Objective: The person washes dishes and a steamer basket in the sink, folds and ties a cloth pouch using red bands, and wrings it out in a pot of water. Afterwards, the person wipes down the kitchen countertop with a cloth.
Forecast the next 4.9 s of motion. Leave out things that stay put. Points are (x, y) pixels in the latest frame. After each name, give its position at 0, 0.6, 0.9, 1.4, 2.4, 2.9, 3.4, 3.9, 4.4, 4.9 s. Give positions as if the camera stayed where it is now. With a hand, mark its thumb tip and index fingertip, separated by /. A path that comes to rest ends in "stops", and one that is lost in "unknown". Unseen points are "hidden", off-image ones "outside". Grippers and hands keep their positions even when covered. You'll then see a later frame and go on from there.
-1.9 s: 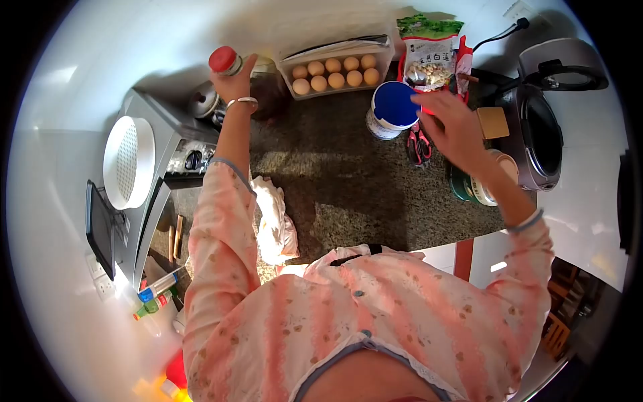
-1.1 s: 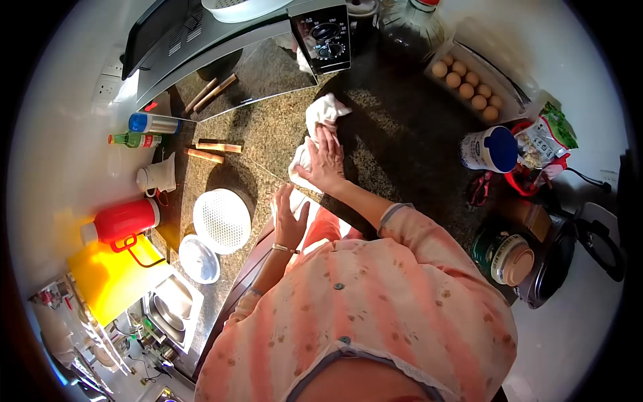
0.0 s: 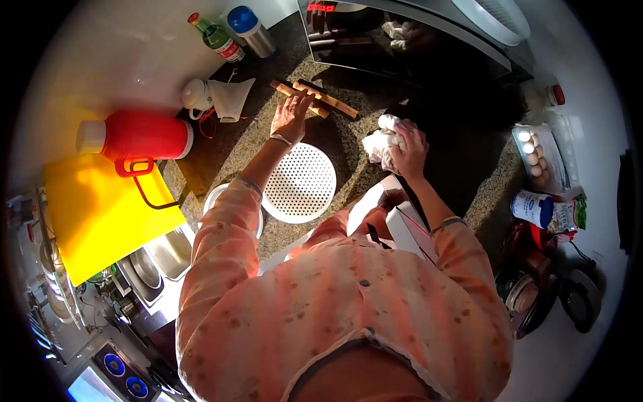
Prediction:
white dishcloth: (387, 142) (475, 236) (490, 257) (494, 253) (420, 140) (342, 153) (338, 147) (341, 144) stops
clear round plastic lid: (219, 204) (219, 204) (219, 204) (219, 204) (219, 204) (219, 204) (232, 215) (243, 194) (296, 186) (302, 179)
pair of wooden sticks: (315, 98) (392, 118) (478, 159) (510, 167) (501, 168) stops
left hand: (302, 119)/(310, 96) (369, 117)/(384, 105) (469, 156)/(482, 152) (501, 177)/(510, 173) (294, 237)/(286, 236) (228, 225)/(212, 224) (222, 234)/(222, 216) (224, 211)/(232, 196) (268, 214)/(257, 206) (282, 209)/(273, 208)
right hand: (397, 144)/(397, 128) (480, 244)/(485, 238) (490, 269)/(498, 264) (486, 266)/(497, 259) (409, 125)/(413, 106) (346, 153)/(347, 130) (346, 151)/(348, 127) stops

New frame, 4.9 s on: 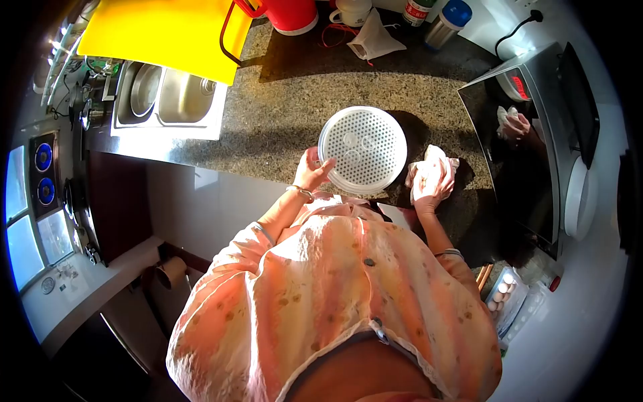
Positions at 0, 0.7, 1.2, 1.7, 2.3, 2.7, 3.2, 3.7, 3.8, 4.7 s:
white dishcloth: (432, 169) (427, 172) (414, 169) (314, 156) (154, 141) (138, 129) (155, 99) stops
white perforated steamer basket: (363, 149) (378, 147) (362, 143) (181, 195) (147, 202) (130, 187) (122, 179) (125, 148) (124, 145) (115, 148)
clear round plastic lid: (362, 151) (380, 147) (364, 142) (188, 192) (153, 201) (135, 187) (127, 179) (128, 148) (127, 145) (159, 82)
left hand: (335, 160)/(323, 150) (351, 149)/(330, 133) (333, 144)/(319, 132) (165, 216)/(168, 202) (138, 222)/(140, 215) (120, 204)/(122, 201) (109, 197)/(114, 191) (101, 160)/(109, 152) (101, 156)/(110, 149) (97, 165)/(103, 155)
right hand: (422, 171)/(438, 159) (412, 169)/(426, 154) (401, 169)/(432, 156) (303, 155)/(315, 143) (152, 154)/(141, 142) (134, 135)/(126, 128) (146, 91)/(153, 91) (124, 134)/(127, 129) (121, 131)/(125, 126) (147, 84)/(156, 79)

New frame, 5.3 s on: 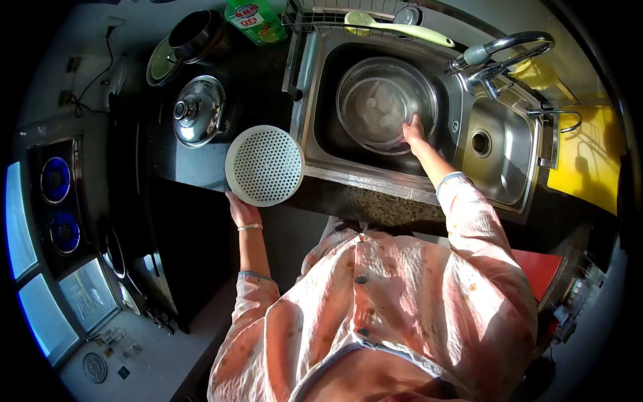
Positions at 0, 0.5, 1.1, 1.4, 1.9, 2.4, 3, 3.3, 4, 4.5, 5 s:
white dishcloth: (382, 109) (382, 109) (382, 120) (398, 113) (393, 91) (382, 104) (392, 123) (393, 94) (388, 116) (399, 114) (393, 120)
clear round plastic lid: (382, 114) (376, 103) (361, 100) (385, 110) (391, 110) (381, 102) (379, 97) (403, 115) (387, 105) (377, 108) (391, 102)
left hand: (226, 191)/(238, 178) (325, 147)/(307, 123) (351, 92)/(341, 89) (373, 100)/(360, 79) (377, 85)/(371, 70) (367, 80)/(357, 70) (358, 75)/(344, 61) (393, 100)/(389, 78) (372, 79)/(365, 69) (342, 85)/(335, 85) (378, 101)/(383, 103)
right hand: (404, 122)/(412, 114) (389, 125)/(383, 123) (376, 143)/(378, 119) (398, 96)/(390, 98) (370, 101)/(366, 94) (375, 131)/(376, 121) (388, 118)/(391, 114) (393, 83)/(390, 83) (381, 125)/(380, 115) (400, 114)/(394, 114) (396, 108)/(404, 98)

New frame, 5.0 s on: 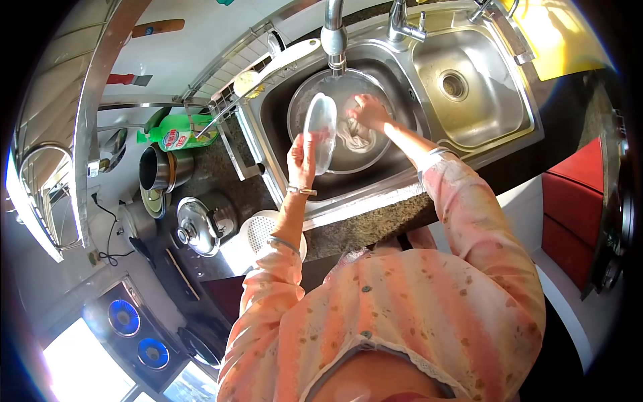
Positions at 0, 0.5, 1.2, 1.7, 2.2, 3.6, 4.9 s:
white dishcloth: (356, 131) (326, 133) (363, 123) (363, 123) (363, 123) (317, 112) (367, 134)
clear round plastic lid: (320, 134) (314, 131) (319, 141) (480, 67) (471, 88) (465, 91) (465, 91)
left hand: (313, 138)/(320, 134) (299, 131)/(305, 120) (272, 155)/(284, 143) (317, 141)/(315, 143) (325, 140)/(324, 142) (309, 137)/(300, 122) (346, 154)/(340, 142)
right hand: (349, 118)/(352, 102) (324, 139)/(323, 117) (358, 105)/(357, 99) (495, 86)/(501, 80) (468, 118)/(464, 107) (317, 132)/(309, 126) (355, 97)/(351, 103)

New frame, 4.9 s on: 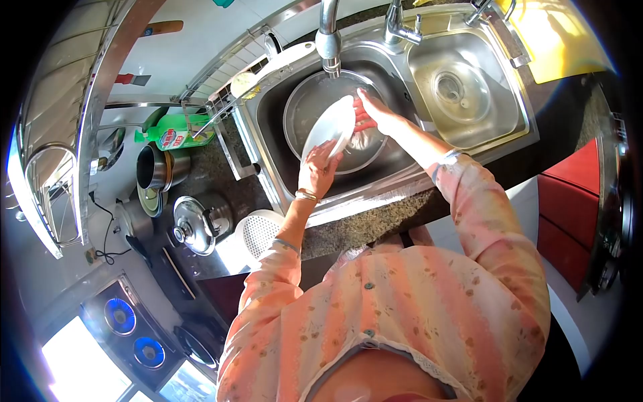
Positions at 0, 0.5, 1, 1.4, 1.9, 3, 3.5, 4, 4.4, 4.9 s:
white dishcloth: (362, 136) (341, 134) (335, 101) (348, 137) (362, 129) stops
white dish with handles: (330, 131) (304, 138) (327, 138) (298, 140) (327, 139) (336, 93) (326, 100) (329, 101) (349, 111) (403, 128)
left hand: (340, 155)/(334, 143) (277, 138)/(293, 127) (300, 138)/(315, 127) (272, 148)/(286, 132) (306, 138)/(322, 125) (331, 100)/(329, 100) (313, 108)/(313, 108) (354, 134)/(354, 123) (373, 148)/(377, 133) (277, 213)/(250, 208)
right hand: (350, 99)/(347, 105) (339, 132)/(339, 118) (331, 95)/(329, 96) (344, 138)/(344, 132) (332, 120)/(331, 106) (422, 19)/(417, 18) (439, 86)/(435, 77) (439, 100)/(433, 98) (381, 111)/(383, 104) (429, 95)/(421, 104)

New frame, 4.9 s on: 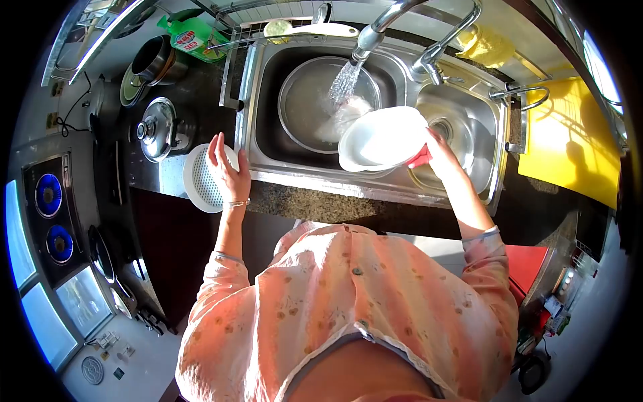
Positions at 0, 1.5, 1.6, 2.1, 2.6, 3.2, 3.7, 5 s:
white dishcloth: (342, 119) (351, 91) (350, 107) (329, 96) (337, 120) (323, 112) (347, 114) (352, 126)
white perforated steamer basket: (209, 178) (321, 108) (323, 109) (321, 110) (317, 111) (317, 109) (312, 101) (343, 91)
white dish with handles: (384, 139) (449, 142) stops
left hand: (241, 150)/(222, 133) (309, 118)/(293, 90) (315, 120)/(300, 91) (307, 109)/(298, 97) (299, 117)/(300, 93) (295, 109)/(303, 86) (304, 107)/(306, 81) (344, 88)/(348, 86)
right hand: (422, 125)/(410, 129) (348, 102)/(350, 99) (334, 110)/(339, 105) (308, 105)/(305, 93) (334, 130)/(332, 129) (306, 131)/(303, 130) (343, 126)/(356, 110) (421, 84)/(429, 84)

